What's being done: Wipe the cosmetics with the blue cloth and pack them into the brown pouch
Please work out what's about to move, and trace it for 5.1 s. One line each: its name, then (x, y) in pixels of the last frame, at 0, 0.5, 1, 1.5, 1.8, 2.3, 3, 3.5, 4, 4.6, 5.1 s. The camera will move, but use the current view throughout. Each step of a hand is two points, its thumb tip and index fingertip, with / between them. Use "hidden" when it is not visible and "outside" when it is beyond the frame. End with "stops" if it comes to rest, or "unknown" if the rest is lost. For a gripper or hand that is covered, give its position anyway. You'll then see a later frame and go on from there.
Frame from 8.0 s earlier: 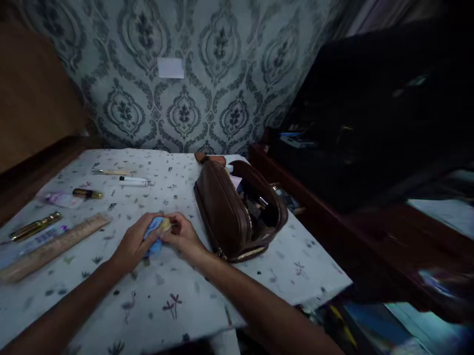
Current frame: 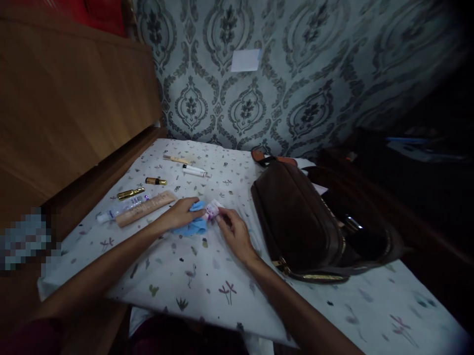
blue cloth: (194, 222) (207, 215) (211, 214) (202, 205) (215, 219) (196, 200) (204, 205) (199, 198) (214, 212) (221, 219) (200, 208)
pink and white cosmetic tube: (213, 209) (216, 221) (218, 221) (212, 218) (219, 224) (206, 215) (215, 213) (214, 208) (223, 215) (216, 206) (220, 212)
left hand: (206, 210)/(198, 213) (207, 214)/(210, 202) (207, 216)/(215, 214) (199, 204)/(206, 202) (211, 217)/(219, 214) (191, 199)/(195, 199) (201, 206)/(206, 199) (196, 198)/(200, 193) (207, 214)/(217, 205) (211, 219)/(226, 213) (199, 208)/(207, 199)
right hand: (218, 217)/(215, 210) (210, 233)/(220, 220) (219, 229)/(219, 218) (217, 227)/(219, 225) (216, 228)/(217, 225) (216, 225)/(216, 218) (221, 213)/(222, 215) (221, 215)/(223, 212) (224, 211)/(224, 211) (230, 205)/(235, 218) (231, 203)/(231, 217)

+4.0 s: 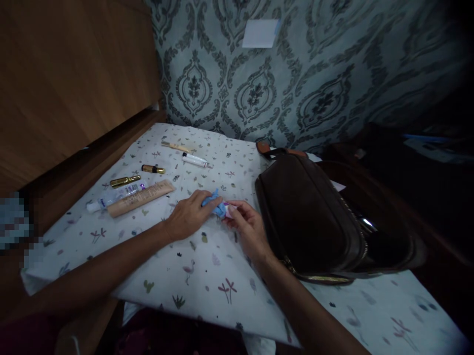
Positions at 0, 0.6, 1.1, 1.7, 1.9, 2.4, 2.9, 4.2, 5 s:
blue cloth: (216, 205) (224, 214) (201, 201) (192, 207) (190, 209) (194, 209) (188, 211) (213, 211) (342, 297)
pink and white cosmetic tube: (228, 210) (221, 200) (224, 206) (218, 206) (218, 207) (220, 209) (218, 208) (230, 208) outside
left hand: (208, 208)/(219, 198) (213, 214)/(230, 208) (200, 201)/(209, 191) (200, 202)/(196, 207) (200, 202)/(192, 207) (200, 203)/(200, 206) (200, 202)/(194, 206) (211, 215)/(222, 202) (332, 298)/(365, 267)
right hand: (228, 205)/(227, 205) (236, 199)/(239, 213) (236, 197)/(235, 211) (231, 204)/(230, 208) (232, 204)/(228, 203) (232, 200)/(233, 217) (232, 201)/(229, 206) (234, 208)/(233, 210) outside

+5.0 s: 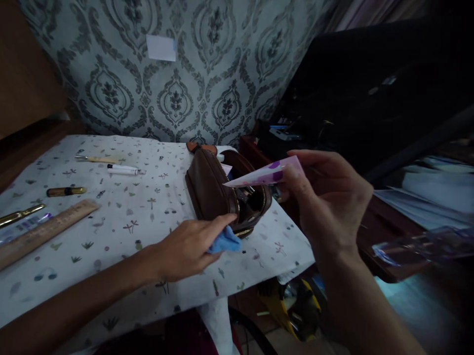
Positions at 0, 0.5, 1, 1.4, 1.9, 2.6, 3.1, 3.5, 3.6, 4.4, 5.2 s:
blue cloth: (224, 242) (246, 259) (245, 262) (244, 263) (239, 221) (232, 224) (214, 224) (139, 207) (111, 202) (110, 219) (115, 215)
pink and white cosmetic tube: (267, 174) (281, 185) (261, 202) (251, 204) (254, 201) (255, 202) (246, 200) hidden hidden hidden hidden
beige cosmetic tube: (46, 234) (46, 234) (46, 234) (46, 234) (46, 234) (46, 234) (46, 234) (46, 234) (46, 234) (88, 247) (145, 219)
left hand: (219, 245)/(234, 216) (228, 264)/(247, 230) (222, 260)/(248, 231) (221, 265)/(246, 233) (219, 224)/(248, 200) (215, 222)/(243, 202) (196, 225)/(215, 202) (131, 213)/(136, 202) (103, 207)/(107, 197) (114, 210)/(110, 209) (125, 209)/(119, 186)
right hand: (283, 167)/(288, 157) (290, 176)/(290, 170) (259, 201)/(254, 197) (248, 210)/(244, 196) (258, 208)/(250, 199) (260, 207)/(251, 203) (251, 212)/(245, 200) unknown

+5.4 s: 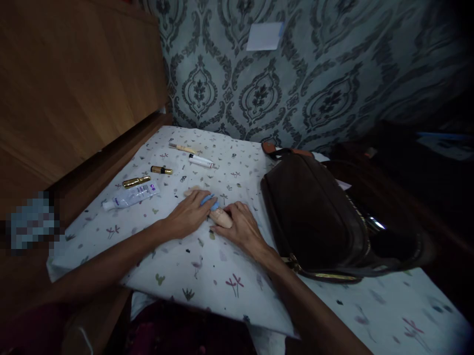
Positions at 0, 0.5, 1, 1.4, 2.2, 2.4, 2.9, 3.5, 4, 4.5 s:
blue cloth: (210, 202) (233, 217) (196, 207) (194, 201) (179, 194) (186, 182) (223, 211) (184, 197) (183, 190) (179, 178)
beige cosmetic tube: (216, 214) (205, 201) (216, 210) (216, 210) (210, 199) (210, 198) (204, 200) (210, 202) (209, 198) (203, 195)
left hand: (208, 210)/(217, 200) (230, 224)/(236, 217) (201, 194)/(201, 193) (199, 199)/(197, 190) (178, 188)/(182, 191) (184, 182)/(191, 180) (216, 210)/(222, 202) (189, 196)/(188, 193) (189, 186)/(185, 190) (183, 170)/(180, 177)
right hand: (214, 227)/(222, 215) (223, 225)/(225, 220) (221, 226)/(224, 219) (225, 225)/(224, 207) (224, 210)/(226, 201) (227, 205)/(228, 202) (221, 211)/(223, 209) (227, 203)/(226, 205) (229, 201)/(228, 197) (230, 201)/(229, 206)

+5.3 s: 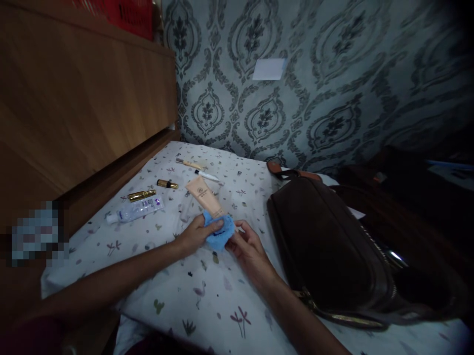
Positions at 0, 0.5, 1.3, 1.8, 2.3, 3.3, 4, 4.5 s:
blue cloth: (218, 232) (193, 201) (217, 239) (217, 226) (226, 234) (180, 179) (188, 205) (195, 232)
beige cosmetic tube: (207, 200) (215, 212) (216, 199) (233, 203) (249, 212) stops
wooden-handled makeup brush: (191, 164) (191, 164) (191, 164) (191, 164) (191, 164) (191, 164) (195, 186) (200, 210)
left hand: (225, 222)/(226, 225) (194, 186)/(199, 193) (225, 229)/(226, 221) (227, 220)/(223, 223) (230, 229)/(239, 227) (182, 176)/(180, 169) unknown
right hand: (231, 228)/(232, 228) (227, 230)/(229, 231) (217, 238)/(221, 235) (229, 227)/(235, 236) (240, 227)/(240, 225) (246, 230)/(238, 233) (241, 234)/(232, 237) (221, 245)/(210, 237)

